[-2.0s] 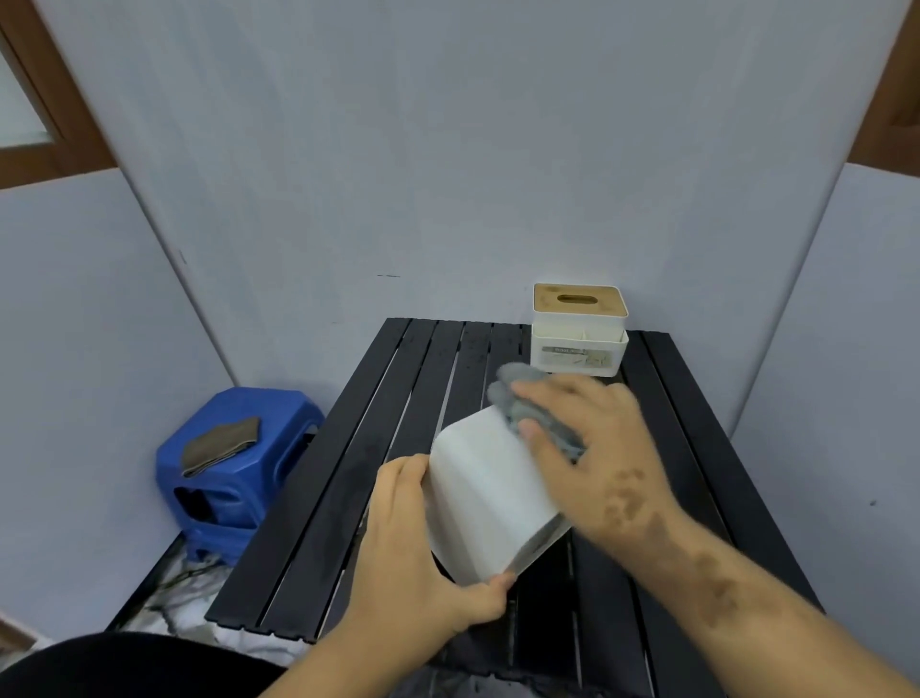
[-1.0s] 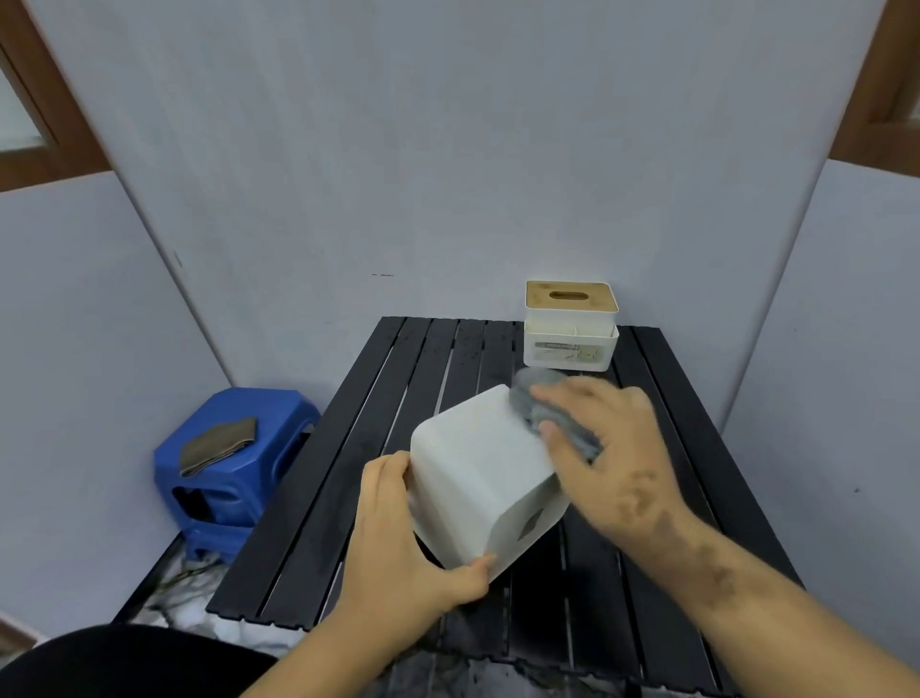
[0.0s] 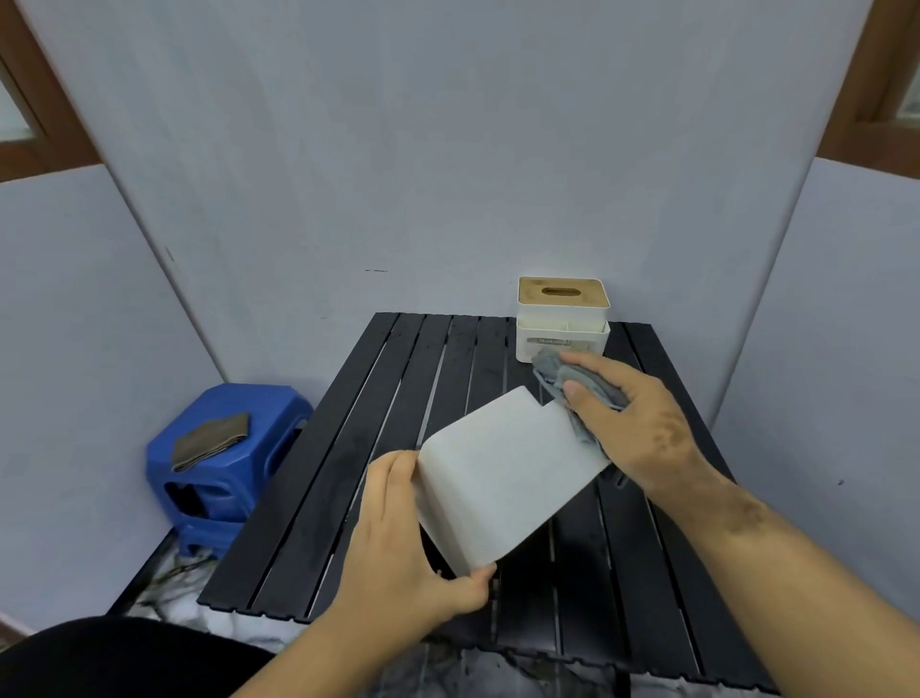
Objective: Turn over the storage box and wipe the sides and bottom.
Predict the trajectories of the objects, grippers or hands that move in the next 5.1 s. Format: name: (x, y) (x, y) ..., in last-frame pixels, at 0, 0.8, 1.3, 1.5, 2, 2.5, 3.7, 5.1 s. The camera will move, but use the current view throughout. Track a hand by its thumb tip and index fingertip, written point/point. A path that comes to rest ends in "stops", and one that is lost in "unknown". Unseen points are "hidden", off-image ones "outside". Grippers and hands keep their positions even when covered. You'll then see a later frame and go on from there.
white storage box with wooden lid: (506, 475) (489, 465) (490, 454) (494, 458) (498, 456) (493, 451) (488, 457) (471, 452)
grey-blue cleaning cloth: (572, 389) (572, 426) (593, 432) (590, 442) (586, 443) (484, 422) (462, 412) (479, 458)
left hand: (494, 576)/(438, 461) (484, 525)/(432, 429) (476, 494)/(427, 411) (454, 468)/(422, 409) (452, 450)/(434, 376) (472, 470)/(435, 375) (474, 480)/(436, 381) (439, 433)/(421, 391)
right hand: (565, 385)/(560, 357) (564, 434)/(559, 395) (592, 419)/(594, 377) (590, 418)/(592, 376) (588, 411)/(591, 377) (505, 477)/(468, 418) (486, 459)/(445, 412) (512, 494)/(464, 483)

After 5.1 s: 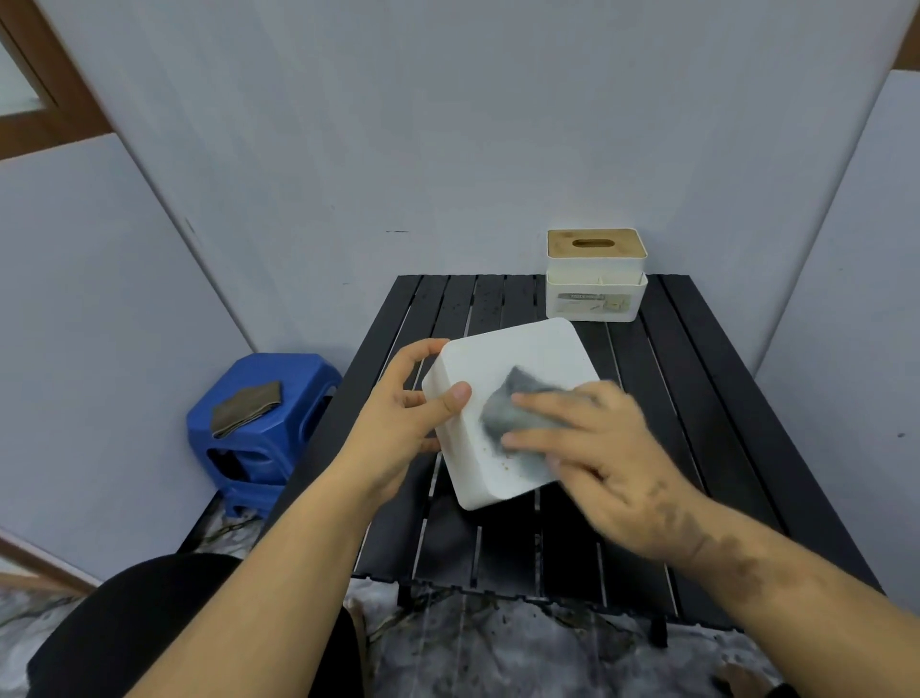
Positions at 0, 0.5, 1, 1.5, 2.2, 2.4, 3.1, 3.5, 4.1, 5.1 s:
white storage box with wooden lid: (510, 409) (514, 406) (511, 408) (517, 411) (521, 432) (530, 429) (508, 415) (542, 439) (552, 422) (537, 458)
grey-blue cleaning cloth: (520, 414) (514, 462) (553, 437) (583, 366) (491, 368) (579, 343) (624, 486) (696, 408) (682, 422) (651, 507)
left hand: (477, 390)/(455, 348) (469, 394)/(454, 353) (464, 395)/(457, 358) (475, 398)/(460, 352) (499, 427)/(477, 364) (492, 424)/(462, 357) (455, 407)/(430, 356) (523, 489)/(452, 360) (532, 512)/(485, 369) (478, 499)/(474, 418)
right hand: (556, 450)/(506, 440) (548, 482)/(507, 486) (590, 454)/(550, 455) (614, 384)/(574, 366) (534, 391)/(480, 384) (603, 364)/(566, 342) (641, 490)/(609, 476) (704, 395)/(720, 350) (686, 404)/(680, 365) (652, 487)/(640, 453)

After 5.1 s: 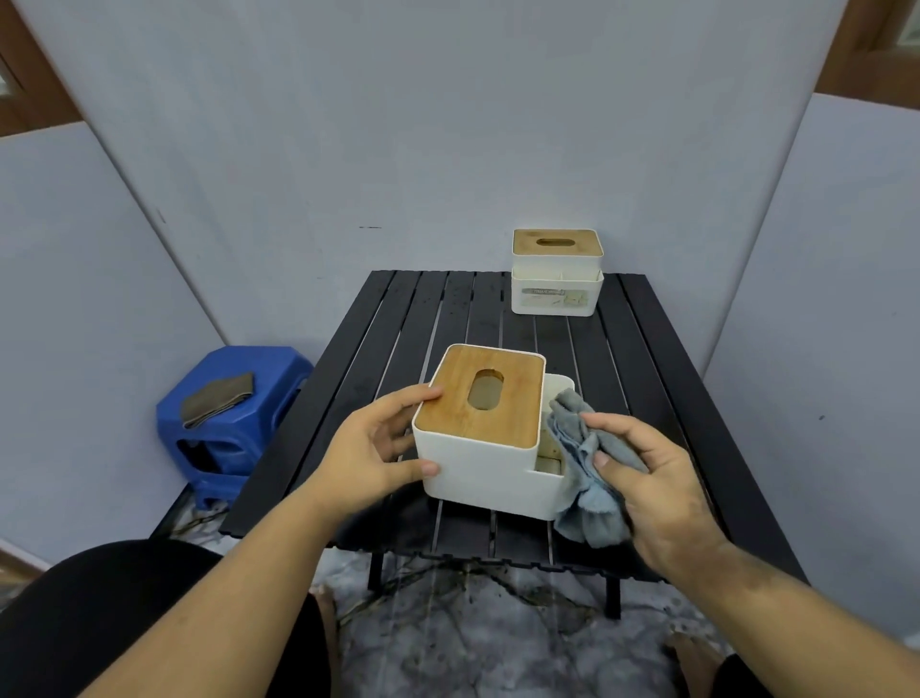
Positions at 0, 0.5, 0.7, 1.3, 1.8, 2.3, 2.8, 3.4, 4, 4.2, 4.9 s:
white storage box with wooden lid: (492, 432) (486, 432) (487, 427) (506, 426) (508, 425) (508, 425) (510, 425) (510, 425) stops
grey-blue cleaning cloth: (589, 472) (611, 403) (572, 440) (623, 438) (587, 430) (583, 419) (593, 422) (599, 420) (584, 415) (588, 425) (590, 416)
left hand: (438, 470)/(436, 397) (449, 460)/(446, 399) (446, 451)/(450, 398) (530, 463)/(512, 423) (536, 467)/(513, 427) (536, 468)/(512, 429) (536, 466)/(512, 430) (535, 465)/(512, 430) (531, 460)/(509, 429) (533, 460)/(508, 428) (528, 452)/(508, 421)
right hand: (592, 455)/(581, 424) (618, 385)/(605, 348) (595, 446)/(554, 423) (629, 438)/(587, 429) (559, 438)/(567, 404) (607, 437)/(570, 433) (595, 437)/(573, 384) (589, 428)/(583, 382) (563, 415)/(572, 391) (558, 451)/(560, 417) (584, 431)/(591, 416)

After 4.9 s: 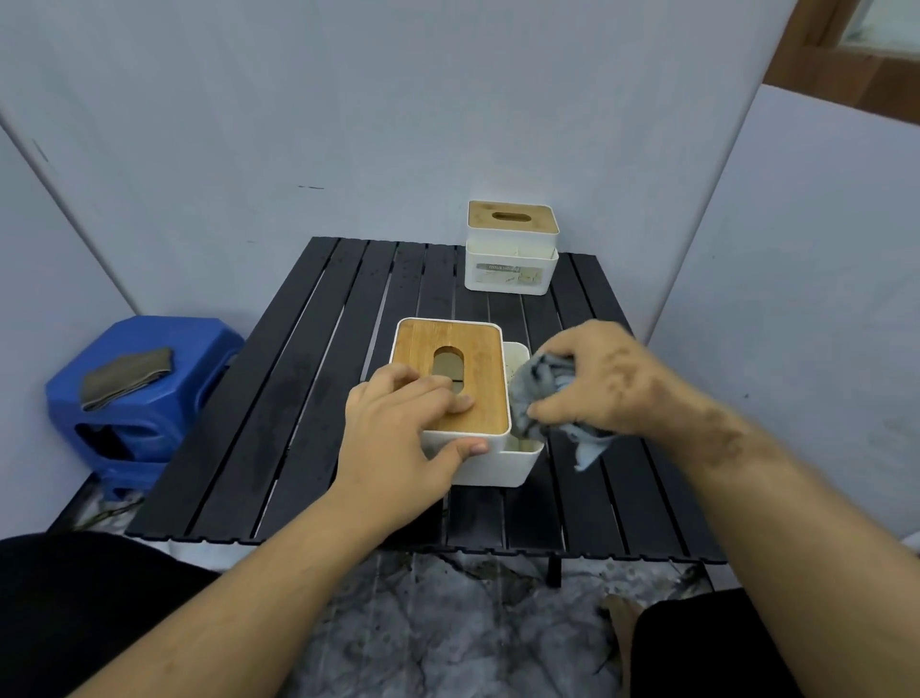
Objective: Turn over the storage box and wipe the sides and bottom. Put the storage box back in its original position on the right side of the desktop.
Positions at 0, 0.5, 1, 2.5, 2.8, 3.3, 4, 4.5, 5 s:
white storage box with wooden lid: (463, 402) (459, 395) (450, 397) (413, 373) (415, 370) (398, 371) (372, 330) (360, 239) (372, 234)
grey-blue cleaning cloth: (551, 399) (545, 371) (562, 328) (484, 362) (503, 352) (485, 376) (452, 328) (416, 237) (420, 230)
left hand: (486, 437)/(465, 404) (484, 429)/(462, 399) (462, 435)/(450, 401) (338, 378)/(374, 348) (399, 445)/(368, 344) (359, 425)/(354, 336) (353, 384)/(337, 308) (348, 279)/(334, 222) (362, 263)/(350, 212)
right hand: (544, 415)/(551, 399) (543, 377)/(537, 358) (563, 340)/(564, 312) (478, 364)/(479, 318) (491, 366)/(495, 310) (464, 403)/(470, 343) (415, 386)/(437, 302) (386, 280)/(405, 216) (396, 268)/(414, 213)

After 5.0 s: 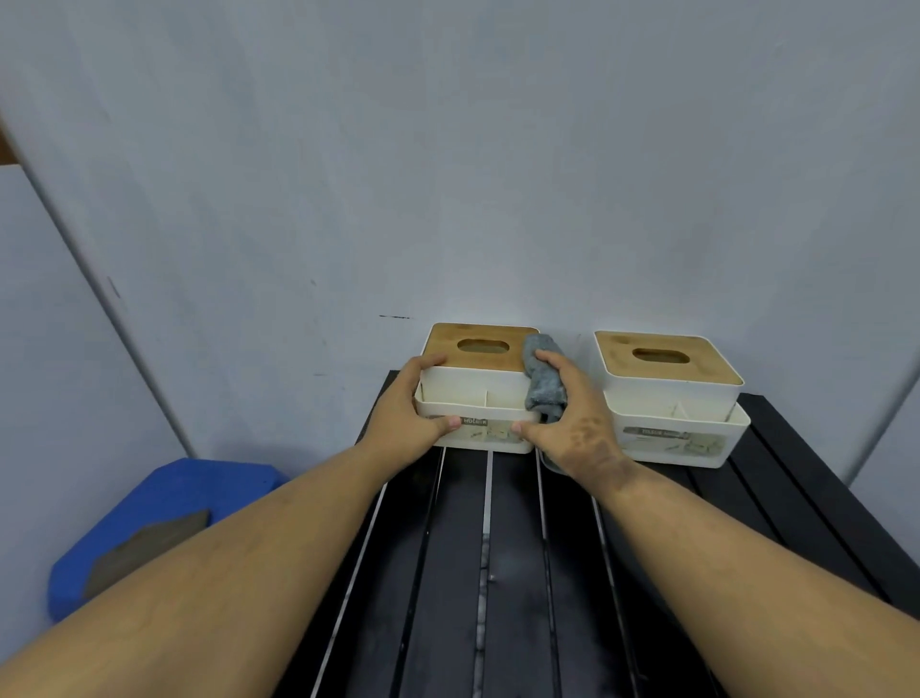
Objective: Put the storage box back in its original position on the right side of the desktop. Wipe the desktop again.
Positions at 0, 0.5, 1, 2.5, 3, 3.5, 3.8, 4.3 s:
grey-blue cleaning cloth: (543, 381) (576, 407) (832, 656) outside (773, 691) outside outside outside
left hand: (460, 422)/(449, 357) (458, 421)/(429, 342) outside/(399, 693) outside outside outside outside outside
right hand: (510, 433)/(534, 357) (563, 418)/(583, 351) outside/(813, 623) outside outside/(752, 643) outside outside outside

